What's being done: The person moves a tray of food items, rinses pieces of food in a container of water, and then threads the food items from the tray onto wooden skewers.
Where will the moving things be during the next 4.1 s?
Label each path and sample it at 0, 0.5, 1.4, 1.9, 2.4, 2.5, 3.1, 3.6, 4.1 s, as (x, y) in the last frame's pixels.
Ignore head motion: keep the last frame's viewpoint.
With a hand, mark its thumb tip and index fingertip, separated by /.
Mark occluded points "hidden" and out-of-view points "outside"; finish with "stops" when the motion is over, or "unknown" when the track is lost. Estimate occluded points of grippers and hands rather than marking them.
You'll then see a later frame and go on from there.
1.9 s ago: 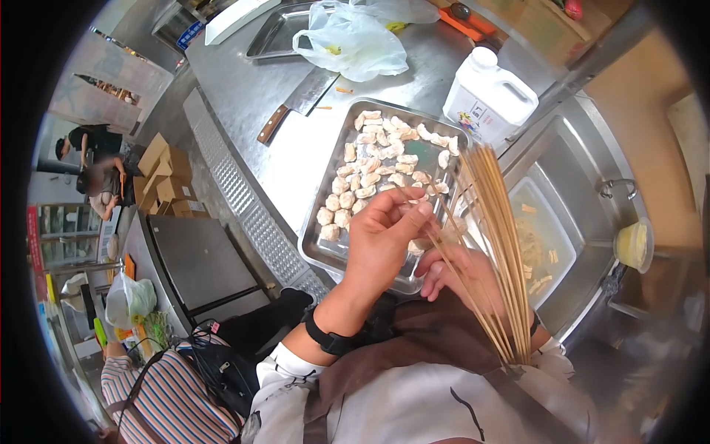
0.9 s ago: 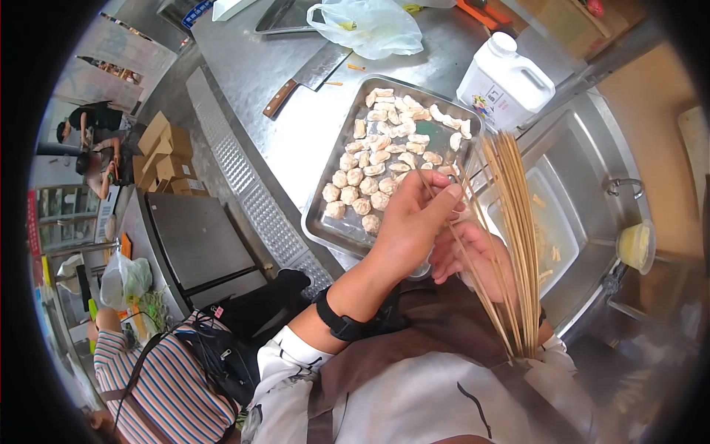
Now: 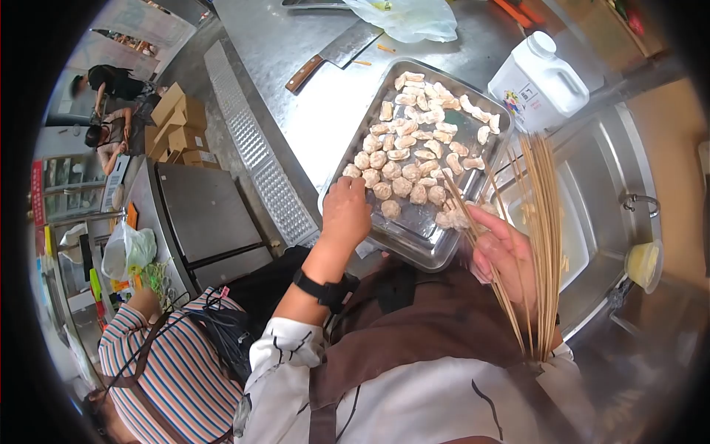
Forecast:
bundle of wooden skewers: (544, 244) (545, 241) (535, 242) (530, 241) (530, 235) (531, 234) (552, 229) (534, 238) (554, 244)
pale round meatball: (361, 192) (370, 192) (420, 171) (435, 179) (451, 191) (455, 193) (484, 198) hidden hidden
left hand: (364, 204)/(363, 185) (367, 188)/(370, 177) (415, 160)/(432, 162) (431, 173)/(449, 173) (448, 187)/(465, 189) (453, 190)/(470, 193) (440, 191)/(427, 174) (501, 178)/(505, 178) (410, 203)/(408, 194)
right hand: (483, 240)/(470, 213) (479, 244)/(465, 212) (471, 251)/(454, 223) (472, 241)/(456, 213) (470, 232)/(477, 226) (472, 229)/(479, 225) (484, 236)/(471, 230) (462, 254)/(447, 246) (483, 242)/(470, 213)

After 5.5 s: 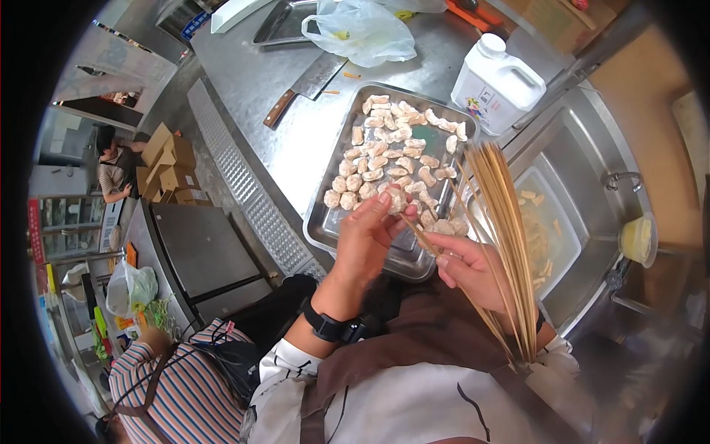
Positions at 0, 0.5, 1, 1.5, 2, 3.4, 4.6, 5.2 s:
bundle of wooden skewers: (509, 246) (504, 243) (503, 241) (501, 237) (496, 231) (512, 215) (499, 228) (501, 233)
pale round meatball: (393, 200) (391, 198) (373, 195) (390, 202) (408, 213) hidden hidden hidden
pale round meatball: (360, 208) (360, 208) (360, 208) (360, 208) (360, 208) (360, 208) (364, 190) (372, 192)
left hand: (383, 196)/(400, 190) (392, 184)/(409, 188) (362, 175)/(383, 185) (383, 181)/(399, 193) (400, 195)/(417, 203) (402, 185)/(403, 163) (349, 187)/(373, 178) (355, 184)/(378, 178)
right hand: (443, 261)/(425, 236) (435, 260)/(418, 235) (433, 264)/(417, 237) (434, 258)/(419, 230) (432, 249)/(443, 239) (454, 210)/(437, 200) (427, 251)/(411, 226) (428, 257)/(413, 229)

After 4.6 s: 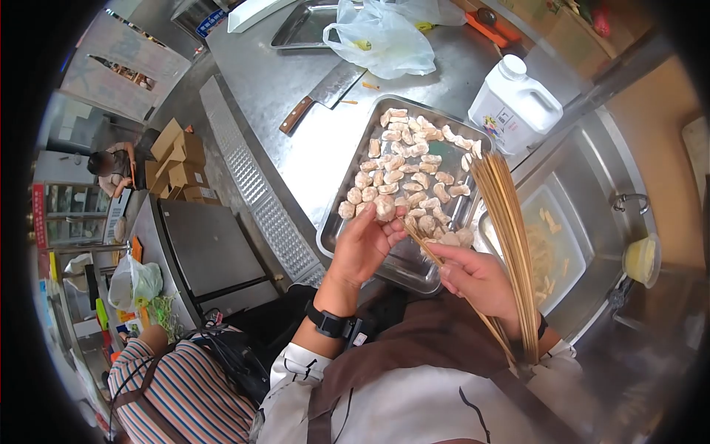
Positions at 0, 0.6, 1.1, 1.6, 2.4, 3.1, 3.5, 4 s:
pale round meatball: (384, 208) (392, 211) (403, 216) (417, 224) (428, 235) hidden hidden hidden
left hand: (369, 204)/(393, 196) (376, 202)/(398, 197) (391, 209)/(409, 201) (409, 219)/(427, 212) (423, 229)/(440, 220) (473, 188)/(465, 178) (446, 203)/(438, 195) (400, 198)/(400, 187)
right hand: (443, 271)/(429, 246) (444, 277)/(431, 250) (445, 275)/(435, 250) (448, 268)/(453, 258) (444, 261)/(455, 254) (431, 292)/(427, 286) (437, 272)/(429, 269) (453, 255)/(443, 241)

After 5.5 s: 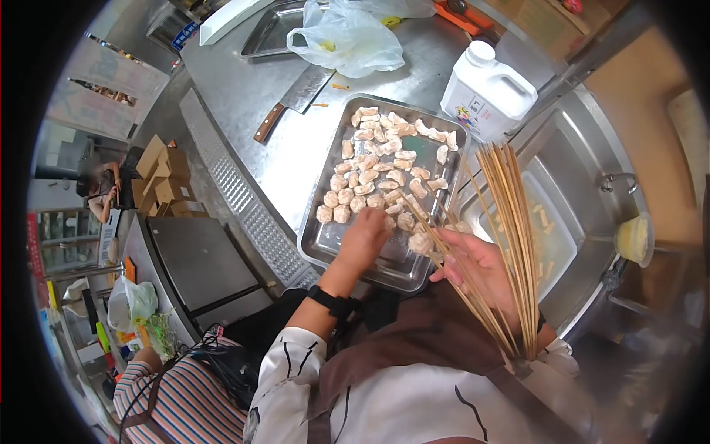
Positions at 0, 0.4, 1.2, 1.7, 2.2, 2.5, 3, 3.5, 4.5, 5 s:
bundle of wooden skewers: (517, 246) (505, 247) (496, 248) (491, 248) (493, 248) (507, 239) (518, 237) (512, 238) (501, 247) (500, 249)
pale round meatball: hidden (362, 199) (374, 204) (397, 222) (402, 232) (403, 232) (409, 232) (412, 238) hidden hidden
pale round meatball: hidden hidden hidden (359, 226) (359, 226) (359, 226) (365, 222) (355, 213) (382, 212) (410, 229)
left hand: (385, 228)/(385, 213) (346, 188)/(369, 185) (372, 196)/(388, 206) (393, 214)/(410, 219) (400, 229)/(417, 224) (402, 230)/(404, 225) (363, 232)/(357, 214) (344, 202)/(356, 198) (372, 193)/(392, 201) (401, 213)/(423, 223)
right hand: (448, 252)/(435, 233) (432, 262)/(418, 240) (430, 263)/(414, 242) (428, 257)/(420, 244) (428, 260)/(430, 256) (462, 225)/(438, 217) (450, 247)/(433, 218) (441, 253)/(423, 230) (431, 271)/(417, 248) (433, 265)/(422, 247)

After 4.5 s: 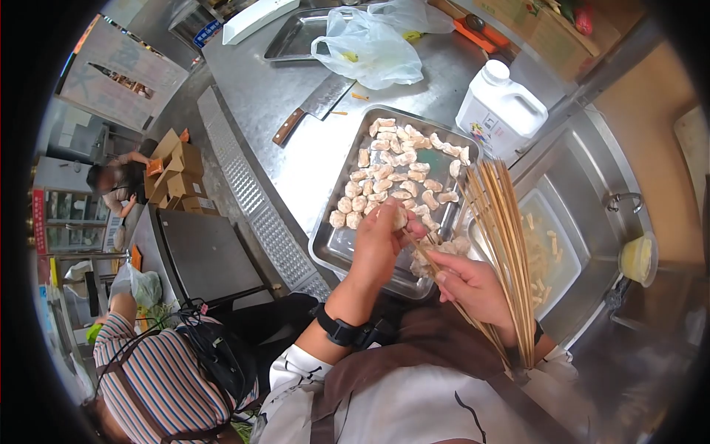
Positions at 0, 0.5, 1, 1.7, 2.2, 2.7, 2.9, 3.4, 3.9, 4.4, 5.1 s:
bundle of wooden skewers: (507, 258) (506, 260) (508, 254) (501, 253) (509, 247) (504, 236) (506, 239) (506, 245) (506, 253) (507, 260) (511, 255)
pale round meatball: (397, 218) (423, 235) (437, 250) hidden hidden hidden hidden hidden hidden hidden hidden
pale round meatball: (354, 220) (354, 220) (354, 220) (354, 220) (354, 220) (357, 216) (359, 214) (363, 208) (376, 213) (396, 228) (419, 242)
left hand: (388, 199)/(406, 208) (415, 221)/(434, 231) (430, 232)/(448, 239) (464, 196)/(450, 176) (422, 213)/(411, 183) (357, 231)/(353, 212) (357, 231)/(354, 211) (352, 202)/(368, 195) (363, 204)/(380, 197) (389, 222)/(404, 213) (415, 236)/(432, 225)
right hand: (440, 278)/(428, 254) (442, 272)/(432, 254) (442, 265)/(449, 256) (422, 295)/(417, 287) (458, 238)/(443, 226) (433, 260)/(420, 238) (433, 264)/(418, 240) (429, 272)/(414, 250) (432, 278)/(417, 255) (439, 277)/(425, 257) (441, 269)/(448, 263)

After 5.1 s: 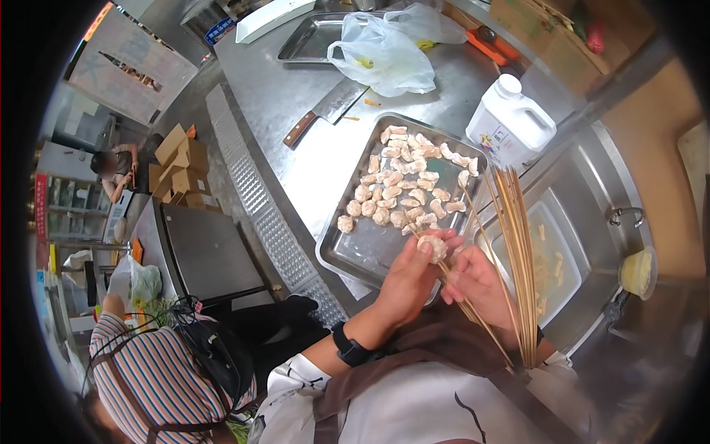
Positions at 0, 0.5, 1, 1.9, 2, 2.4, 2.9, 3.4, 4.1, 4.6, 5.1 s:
pale round meatball: (346, 224) (346, 224) (346, 224) (346, 224) (346, 224) (355, 218) (371, 207) (390, 208) (410, 219) (432, 240) (443, 245)
left hand: (427, 243)/(443, 233) (408, 235)/(386, 215) (466, 207)/(464, 210) (422, 231)/(423, 222) (422, 230)/(423, 222) (351, 235)/(352, 219) (360, 203)/(376, 195) (375, 199)/(398, 193) (403, 211)/(420, 208) (429, 232)/(446, 228) (411, 230)/(393, 225)
right hand: (450, 276)/(457, 270) (445, 281)/(435, 278) (435, 289)/(425, 284) (454, 279)/(447, 274) (452, 278)/(441, 256) (449, 284)/(435, 255) (443, 286)/(431, 258) (445, 283)/(434, 256) (449, 275)/(435, 251) (453, 273)/(448, 256) (440, 299)/(436, 292)

